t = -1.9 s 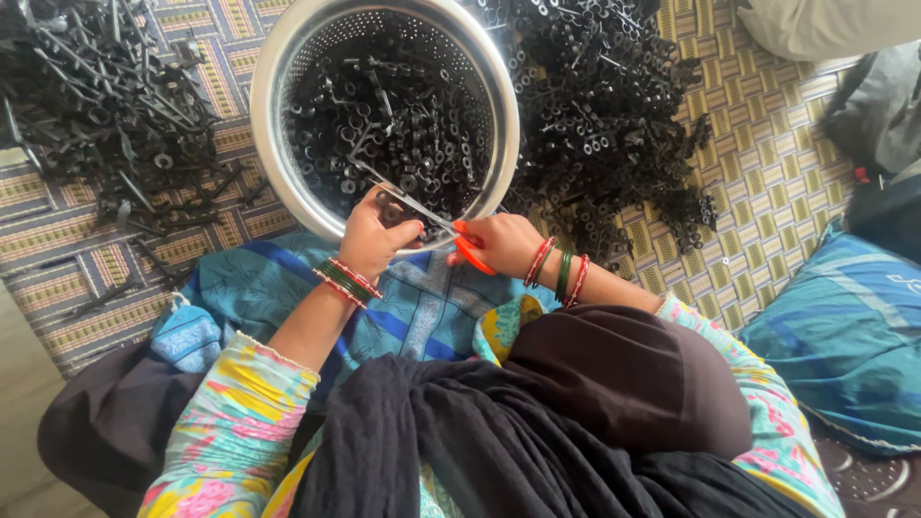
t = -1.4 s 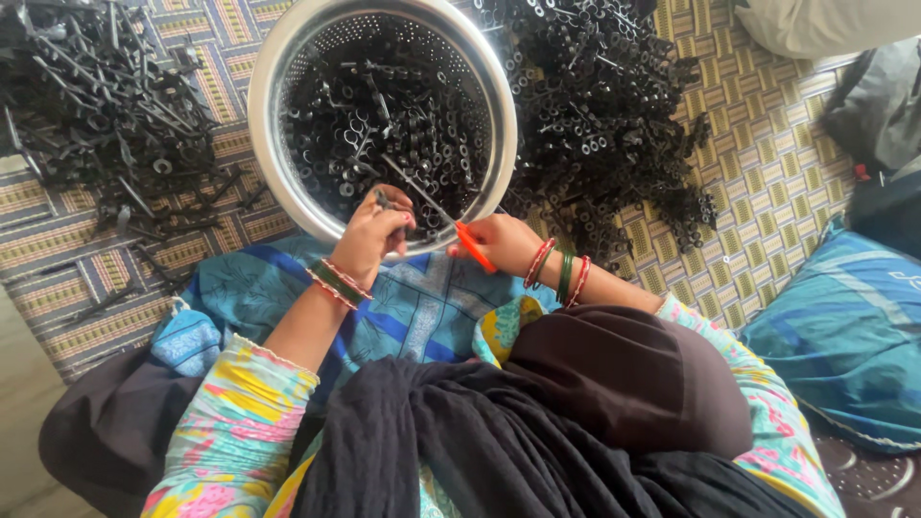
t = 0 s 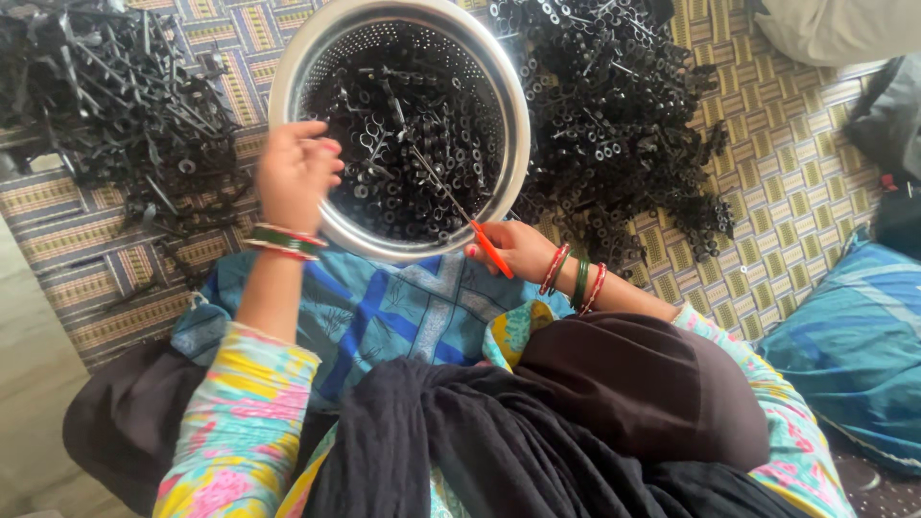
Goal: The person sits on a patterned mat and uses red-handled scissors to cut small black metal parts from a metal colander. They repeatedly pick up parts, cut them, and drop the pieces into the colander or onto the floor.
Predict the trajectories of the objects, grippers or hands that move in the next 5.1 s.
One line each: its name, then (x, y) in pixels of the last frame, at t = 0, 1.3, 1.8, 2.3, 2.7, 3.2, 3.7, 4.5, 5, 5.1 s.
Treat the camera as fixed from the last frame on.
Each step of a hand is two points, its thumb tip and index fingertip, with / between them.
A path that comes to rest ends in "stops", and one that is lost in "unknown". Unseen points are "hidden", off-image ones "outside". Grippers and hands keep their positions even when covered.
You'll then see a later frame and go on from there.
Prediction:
red-handled scissors: (469, 220) (471, 229) (450, 224) (452, 222) (457, 223) (458, 207) (453, 223) (471, 212) (475, 205) (475, 202)
black sprig of rings: hidden (394, 171) (393, 193) (401, 207) (403, 210) (399, 171) (401, 185) hidden hidden hidden
left hand: (338, 115)/(322, 90) (412, 183)/(405, 167) (417, 197)/(407, 177) (430, 210)/(420, 182) (431, 219)/(437, 204) (406, 170)/(404, 163) (423, 187)/(413, 181) (412, 154)/(396, 95) (416, 149)/(408, 124) (409, 146)/(405, 128)
right hand: (464, 249)/(476, 257) (473, 267)/(482, 233) (452, 257)/(465, 233) (458, 246)/(462, 226) (456, 250)/(481, 249) (461, 244)/(467, 238) (456, 260)/(479, 248) (469, 241)/(483, 249) (469, 241)/(483, 243) (470, 241)/(481, 241)

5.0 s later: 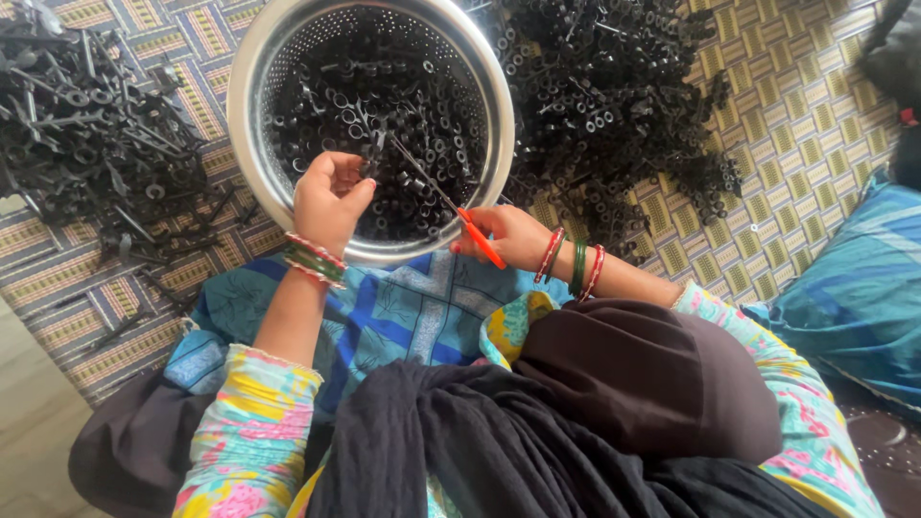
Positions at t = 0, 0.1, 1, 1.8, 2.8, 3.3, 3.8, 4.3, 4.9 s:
black sprig of rings: (368, 152) (362, 144) (383, 184) (384, 193) (389, 205) (376, 166) (393, 198) (414, 208) (282, 147)
left hand: (382, 162)/(369, 138) (374, 161)/(368, 142) (385, 191)/(377, 174) (411, 195)/(395, 167) (418, 219)/(409, 198) (392, 184)/(374, 158) (410, 199)/(401, 187) (423, 206)/(415, 189) (258, 125)/(281, 115)
right hand: (452, 248)/(468, 246) (452, 248)/(466, 244) (461, 230)/(460, 242) (454, 261)/(470, 237) (458, 242)/(468, 242) (459, 252)/(473, 221) (457, 263)/(473, 237) (460, 245)/(461, 216) (459, 230)/(484, 243)

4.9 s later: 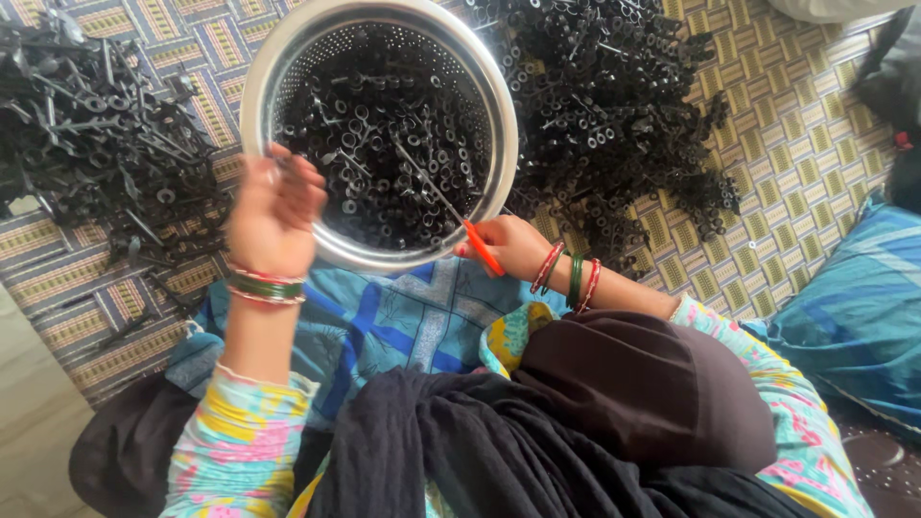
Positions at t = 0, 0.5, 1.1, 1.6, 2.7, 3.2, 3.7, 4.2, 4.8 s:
red-handled scissors: (459, 219) (466, 212) (459, 218) (448, 227) (454, 229) (452, 229) (450, 239) (451, 235) (451, 231)
black sprig of rings: hidden hidden (361, 185) (387, 211) (391, 221) (388, 196) (396, 210) (408, 217) (425, 229)
left hand: (262, 148)/(285, 138) (365, 167)/(373, 154) (376, 187)/(373, 161) (414, 209)/(396, 193) (417, 227)/(422, 210) (399, 195)/(390, 185) (410, 209)/(398, 200) (425, 216)/(416, 199) (439, 235)/(435, 212)
right hand: (455, 249)/(480, 262) (462, 242)/(479, 260) (461, 256)/(472, 240) (457, 255)/(464, 227) (459, 250)/(477, 256) (459, 272)/(463, 242) (458, 282)/(471, 254) (459, 267)/(465, 265) (456, 265)/(469, 270)

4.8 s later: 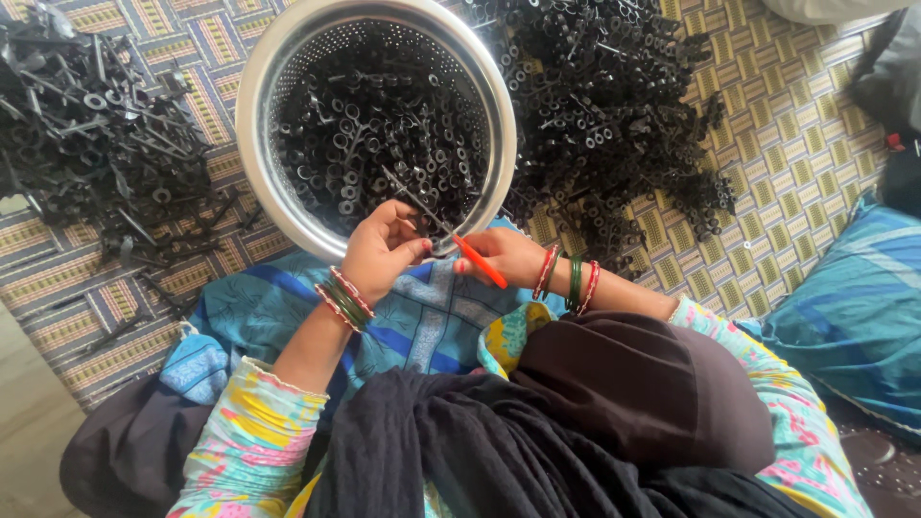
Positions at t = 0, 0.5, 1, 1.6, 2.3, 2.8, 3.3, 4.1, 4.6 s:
red-handled scissors: (448, 232) (465, 220) (483, 209) (445, 236) (453, 227) (458, 219) (458, 214) (454, 227) (454, 236)
black sprig of rings: hidden hidden (360, 160) (396, 195) (409, 203) (404, 213) (371, 176) (398, 205) (394, 211)
left hand: (436, 236)/(432, 214) (319, 125)/(312, 121) (387, 154)/(362, 132) (413, 204)/(400, 186) (428, 215)/(423, 200) (430, 220)/(425, 207) (385, 188)/(362, 165) (411, 207)/(401, 193) (415, 215)/(408, 204)
right hand: (452, 266)/(466, 271) (464, 249)/(468, 262) (478, 259)/(475, 249) (459, 279)/(463, 265) (460, 266)/(469, 256) (462, 254)/(463, 259) (461, 257)/(477, 238) (462, 266)/(474, 230) (465, 268)/(469, 244)

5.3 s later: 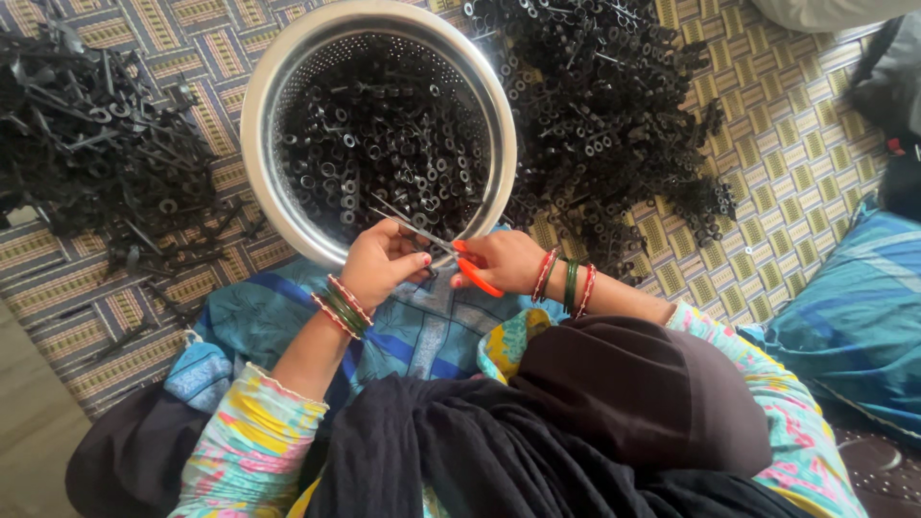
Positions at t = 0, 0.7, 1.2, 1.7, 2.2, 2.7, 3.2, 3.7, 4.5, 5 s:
red-handled scissors: (446, 245) (458, 235) (459, 215) (493, 186) (472, 202) (446, 232) (445, 236) (447, 243) (451, 235) (455, 236)
black sprig of rings: hidden hidden (381, 206) (455, 256) (460, 269) (357, 193) (392, 215) (397, 230) (404, 236) (397, 233)
left hand: (433, 253)/(432, 233) (377, 204)/(364, 155) (389, 206)/(371, 193) (438, 234)/(444, 243) (451, 272)/(461, 247) (367, 204)/(360, 190) (416, 225)/(411, 220) (421, 236)/(415, 218) (431, 244)/(423, 228) (419, 246)/(422, 223)
right hand: (453, 282)/(462, 256) (458, 265)/(466, 273) (454, 268)/(457, 260) (461, 240)/(471, 241) (457, 254)/(460, 247) (453, 274)/(464, 250) (452, 275)/(463, 239) (454, 286)/(462, 243) (459, 269)/(462, 241) (454, 268)/(473, 273)

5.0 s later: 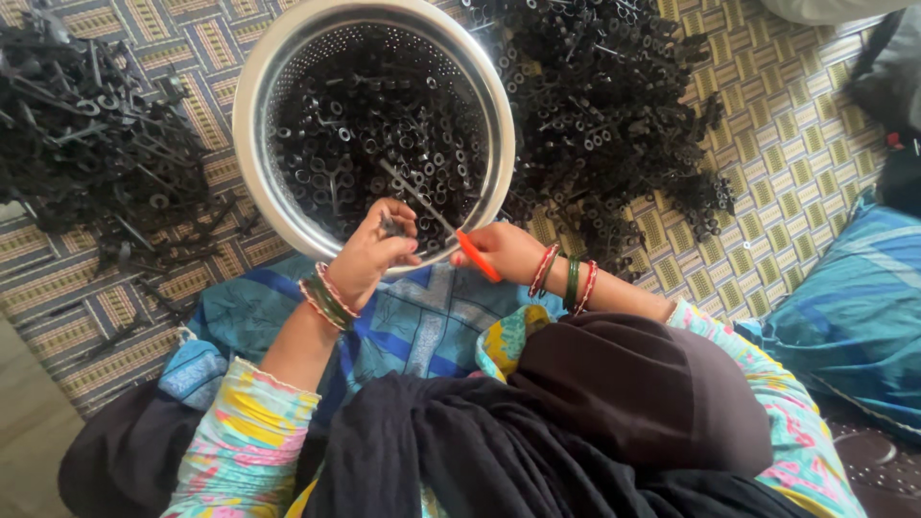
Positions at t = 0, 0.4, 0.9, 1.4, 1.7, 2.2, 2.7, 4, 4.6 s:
black sprig of rings: (391, 224) (391, 204) (400, 217) hidden hidden hidden hidden hidden hidden
black sprig of rings: hidden hidden hidden hidden hidden (360, 182) (381, 201) (383, 220) (398, 215)
left hand: (415, 238)/(417, 214) (396, 200)/(390, 193) (413, 216)/(406, 208) (202, 135)/(238, 132) (356, 202)/(332, 168) (372, 183)/(371, 161) (401, 213)/(387, 196) (412, 225)/(414, 209) (415, 211)/(405, 203)
right hand: (451, 261)/(471, 267) (453, 273)/(459, 253) (449, 280)/(462, 262) (454, 252)/(464, 261) (455, 253)/(458, 259) (453, 256)/(466, 257) (453, 263)/(464, 235) (452, 258)/(473, 254) (454, 281)/(459, 250)

